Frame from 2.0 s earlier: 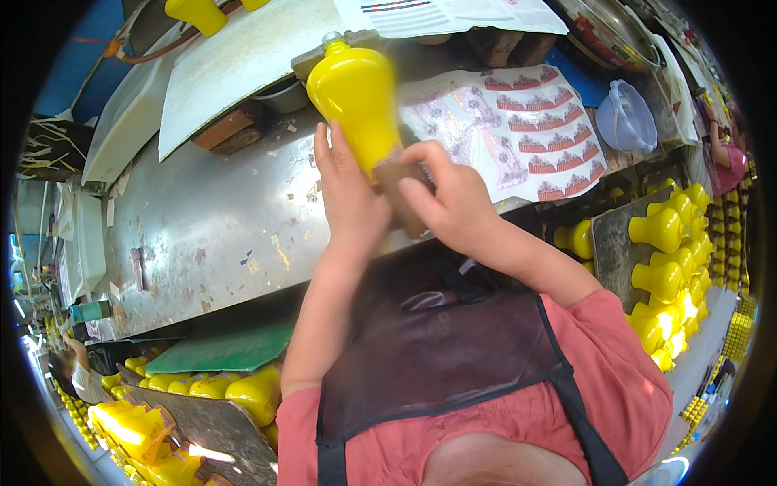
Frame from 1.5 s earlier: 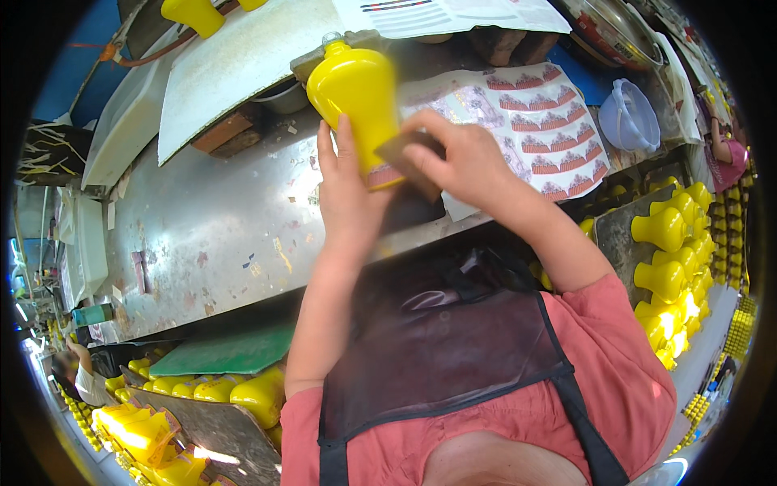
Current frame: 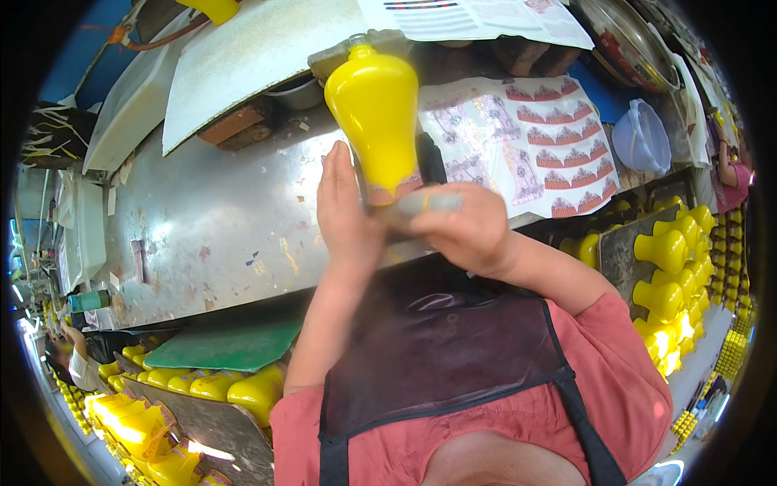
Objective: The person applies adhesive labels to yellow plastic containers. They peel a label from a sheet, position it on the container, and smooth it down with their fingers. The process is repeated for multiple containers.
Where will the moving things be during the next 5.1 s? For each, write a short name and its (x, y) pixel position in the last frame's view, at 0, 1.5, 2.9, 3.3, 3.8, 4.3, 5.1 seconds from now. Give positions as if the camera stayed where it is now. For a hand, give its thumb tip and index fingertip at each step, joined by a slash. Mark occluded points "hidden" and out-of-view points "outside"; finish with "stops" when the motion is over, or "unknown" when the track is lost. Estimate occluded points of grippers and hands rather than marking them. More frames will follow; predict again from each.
yellow vase-shaped bottle: (378, 115) (380, 109) (367, 134) (372, 129) (375, 125) (381, 119) (382, 116)
flat brown scraper: (398, 219) hidden (617, 43) (547, 58) (575, 95) (553, 78) (544, 132)
translucent label with red lettering: hidden (541, 1) (541, 1) (541, 1) (549, 18) (551, 25) (429, 131)
left hand: (384, 186)/(343, 139) (373, 117)/(323, 86) (364, 143)/(341, 118) (368, 143)/(340, 116) (371, 150)/(334, 106) (374, 131)/(342, 96) (388, 131)/(326, 65)
right hand: (427, 211)/(424, 206) (393, 237)/(389, 234) (606, 24)/(610, 27) (534, 18)/(528, 17) (569, 53)/(549, 35) (552, 34)/(556, 54) (459, 107)/(465, 99)

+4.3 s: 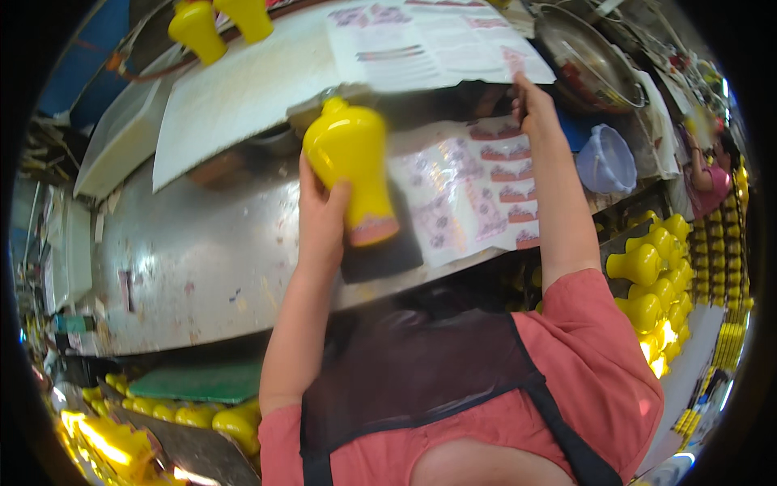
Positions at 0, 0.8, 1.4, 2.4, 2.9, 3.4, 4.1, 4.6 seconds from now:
flat brown scraper: (517, 114) (493, 174) (414, 138) (411, 185) (424, 196) (421, 228) (423, 230) (404, 192)
translucent label with red lettering: (514, 63) (386, 183) (348, 153) (342, 148) (347, 149) (350, 151) (352, 155) (344, 151)
left hand: (345, 178)/(317, 145) (356, 180)/(302, 118) (357, 183)/(326, 161) (317, 155)/(297, 130) (307, 148)/(288, 129) (342, 192)/(303, 159) (340, 189)/(298, 156) (303, 162)/(305, 131)
right hand: (515, 71)/(519, 91) (416, 157)/(422, 149) (352, 127)/(355, 114) (360, 149)/(339, 120) (376, 158)/(365, 101) (379, 189)/(388, 124) (379, 188)/(390, 123) (357, 146)/(332, 108)

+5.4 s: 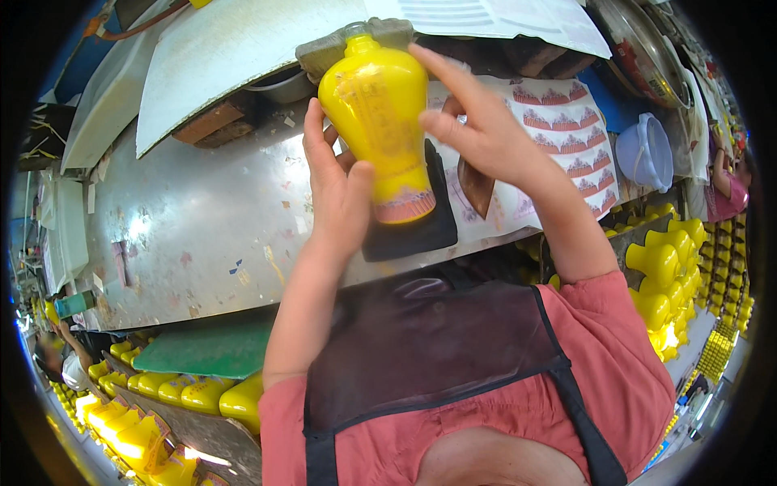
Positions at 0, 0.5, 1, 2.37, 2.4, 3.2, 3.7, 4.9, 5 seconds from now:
flat brown scraper: (476, 186) (457, 212) (453, 208) (457, 216) (456, 216) (448, 172) (452, 175) (456, 211) (456, 211)
left hand: (370, 153)/(310, 102) (378, 159)/(313, 102) (378, 156)/(312, 100) (354, 157)/(325, 109) (354, 157)/(325, 109) (382, 125)/(362, 64) (388, 129)/(347, 62) (384, 146)/(308, 91) (384, 146)/(308, 91)
right hand: (417, 122)/(409, 51) (409, 162)/(426, 73) (406, 151)/(423, 70) (410, 155)/(423, 89) (410, 153)/(423, 87) (395, 107)/(399, 45) (404, 106)/(405, 45) (408, 153)/(422, 76) (407, 153)/(422, 76)

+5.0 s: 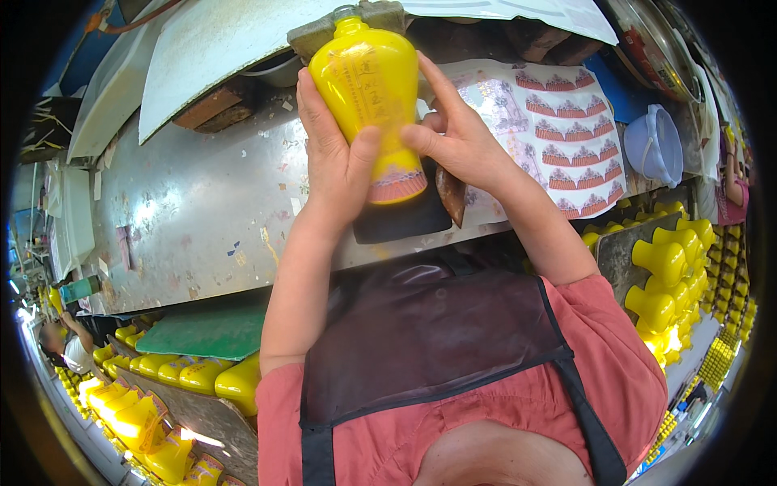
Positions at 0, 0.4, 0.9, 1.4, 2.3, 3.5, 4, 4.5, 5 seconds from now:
flat brown scraper: (452, 194) (452, 191) (466, 183) (451, 196) (446, 142) (443, 140) (446, 141) (444, 143) (444, 147)
left hand: (377, 127)/(301, 74) (370, 123)/(300, 73) (369, 124)/(300, 73) (357, 130)/(305, 78) (387, 134)/(307, 77) (388, 111)/(340, 60) (382, 116)/(346, 61) (364, 107)/(322, 58) (347, 76)/(330, 51)
right hand: (401, 134)/(418, 58) (405, 130)/(413, 63) (417, 123)/(415, 60) (404, 134)/(418, 62) (380, 77)/(394, 34) (388, 92)/(364, 56) (388, 97)/(364, 51) (386, 102)/(361, 44) (384, 104)/(366, 38)

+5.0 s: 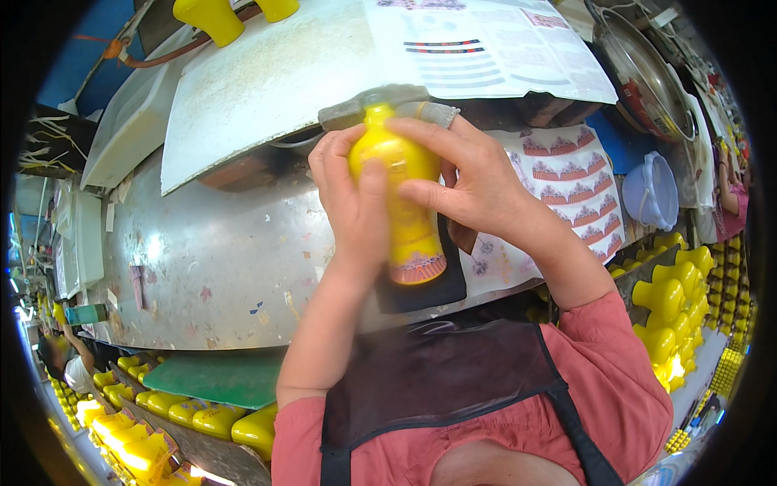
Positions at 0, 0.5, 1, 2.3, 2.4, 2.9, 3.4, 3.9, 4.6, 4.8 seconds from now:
flat brown scraper: (463, 233) (467, 229) (469, 228) (476, 243) (460, 255) (460, 261) (474, 245) (464, 249) (458, 257) (461, 258)
left hand: (376, 162)/(357, 131) (399, 186)/(361, 139) (400, 185)/(362, 145) (380, 220)/(336, 172) (380, 216)/(337, 171) (382, 222)/(343, 173) (361, 212)/(341, 170) (378, 209)/(343, 167) (392, 189)/(352, 133) (395, 188)/(352, 134)
right hand: (410, 191)/(394, 125) (410, 181)/(382, 145) (411, 181)/(388, 136) (449, 201)/(442, 172) (427, 208)/(426, 163) (416, 215)/(417, 156) (432, 208)/(419, 163) (426, 199)/(419, 160) (415, 204)/(415, 163) (420, 206)/(412, 162)

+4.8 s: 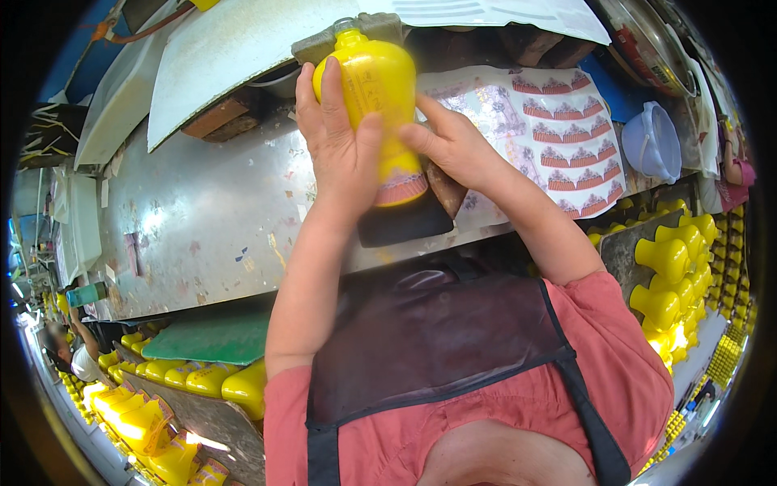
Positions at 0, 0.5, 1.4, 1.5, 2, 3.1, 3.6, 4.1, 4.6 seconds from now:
flat brown scraper: (447, 188) (452, 125) (450, 87) (469, 141) (448, 194) (420, 125) (420, 116) (432, 147) (444, 66)
left hand: (371, 112)/(325, 63) (393, 130)/(316, 64) (346, 90)/(316, 60) (345, 89)/(315, 60) (349, 86)/(317, 62) (339, 61)/(338, 57) (333, 58)/(339, 60) (354, 61)/(342, 57) (360, 93)/(317, 66)
right hand: (398, 131)/(393, 94) (446, 82)/(428, 76) (447, 55)/(431, 54) (435, 87)/(419, 85) (399, 137)/(396, 97) (368, 58)/(380, 51) (380, 57)/(376, 46) (376, 98)/(364, 56) (456, 46)/(442, 42)

